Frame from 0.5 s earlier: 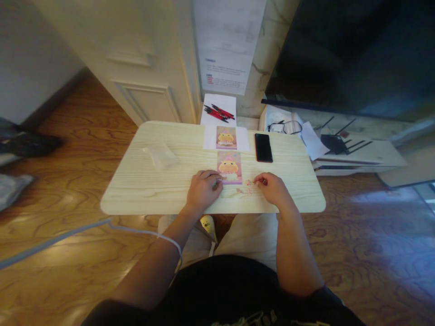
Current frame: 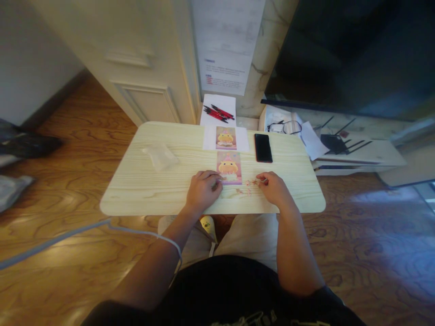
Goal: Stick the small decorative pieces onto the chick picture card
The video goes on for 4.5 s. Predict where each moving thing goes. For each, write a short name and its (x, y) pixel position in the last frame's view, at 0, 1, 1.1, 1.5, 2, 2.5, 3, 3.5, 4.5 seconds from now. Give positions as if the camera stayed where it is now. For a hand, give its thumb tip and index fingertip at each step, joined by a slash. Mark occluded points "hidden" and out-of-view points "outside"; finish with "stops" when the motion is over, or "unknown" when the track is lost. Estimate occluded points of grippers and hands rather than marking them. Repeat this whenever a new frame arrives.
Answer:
small pink-brown puzzle piece: (258, 180) (239, 176) (237, 174) (229, 174) stops
right hand: (260, 183)/(256, 178) (241, 180)/(239, 178) (239, 178)/(235, 176) (231, 176)/(226, 175) stops

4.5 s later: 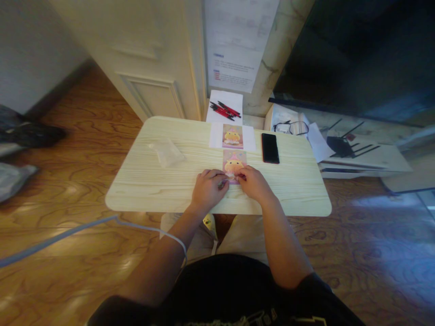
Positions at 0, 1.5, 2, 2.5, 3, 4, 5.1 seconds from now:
small pink-brown puzzle piece: (235, 177) (234, 175) (235, 177) (244, 175) (235, 176) (267, 179) (265, 180)
right hand: (239, 178)/(234, 175) (237, 176)/(234, 173) (239, 176)/(237, 177) (245, 176)/(242, 175) (237, 179)/(235, 175) (268, 179)/(266, 178) (243, 182)/(238, 180)

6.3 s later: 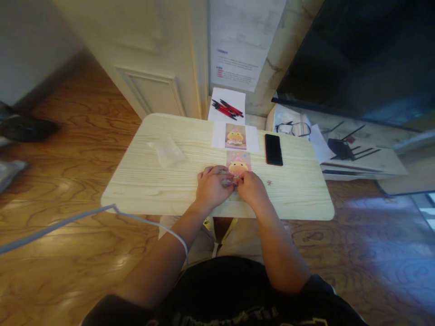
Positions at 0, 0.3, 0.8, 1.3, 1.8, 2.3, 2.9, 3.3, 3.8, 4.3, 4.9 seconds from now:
small pale pink puzzle piece: (237, 179) (237, 180) (236, 179) (237, 180) (237, 179) (237, 179) (249, 182) (268, 183) (249, 177) (239, 178) hidden
left hand: (233, 184)/(233, 178) (234, 183)/(234, 178) (233, 184)/(234, 177) (233, 184)/(235, 178) (233, 184)/(235, 178) (228, 181)/(235, 177) (223, 180)/(231, 176) (226, 183)/(231, 180) (230, 183)/(230, 182) (229, 184)/(228, 184) (231, 188)/(234, 180)
right hand: (240, 180)/(240, 178) (240, 180)/(240, 178) (239, 178)/(237, 179) (239, 180)/(237, 181) (237, 179)/(237, 179) (237, 180)/(239, 178) (252, 182)/(252, 181) (271, 184)/(270, 183) (252, 179)/(245, 178) (245, 182)/(238, 181) (253, 193)/(252, 190)

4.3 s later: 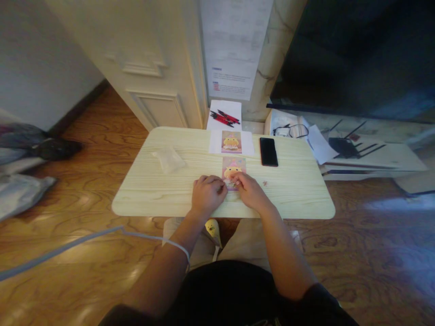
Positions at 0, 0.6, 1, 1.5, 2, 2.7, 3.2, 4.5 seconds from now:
small pastel puzzle piece: hidden hidden hidden (254, 187) (252, 188) (251, 187) (251, 187) (234, 181)
left hand: (224, 186)/(224, 186) (227, 190)/(230, 183) (227, 192)/(229, 182) (234, 197)/(231, 181) (233, 196)/(229, 180) (227, 191)/(229, 180) stops
right hand: (239, 183)/(232, 183) (248, 194)/(246, 191) (247, 198)/(245, 197) (261, 188)/(255, 184) (253, 187)/(254, 185) (254, 189)/(252, 186) (254, 189)/(252, 186) (237, 181)/(234, 180)

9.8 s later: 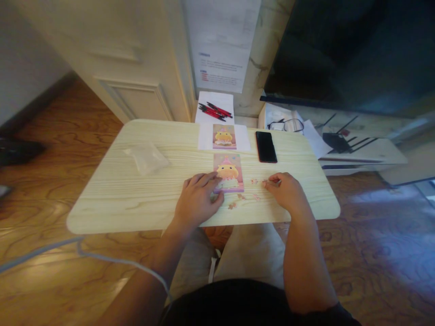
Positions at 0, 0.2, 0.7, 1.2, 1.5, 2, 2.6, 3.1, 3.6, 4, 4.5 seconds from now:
small pink-brown puzzle piece: (263, 184) (264, 184) (236, 183) (255, 186) (257, 186) (246, 189) (235, 177) (229, 179) (234, 177) (228, 182) (227, 185)
left hand: (221, 192)/(224, 180) (221, 193)/(224, 180) (222, 194)/(225, 188) (223, 196)/(227, 190) (222, 196)/(226, 188) (221, 196)/(225, 186) (220, 193)/(222, 180) stops
right hand: (267, 182)/(271, 181) (266, 184)/(267, 184) (240, 185)/(236, 182) (259, 185)/(256, 184) (260, 184)/(256, 182) (249, 189)/(248, 186) (237, 181)/(232, 177) (232, 181)/(230, 179) (240, 179)/(235, 176) (234, 183)/(225, 180) (232, 186)/(229, 185)

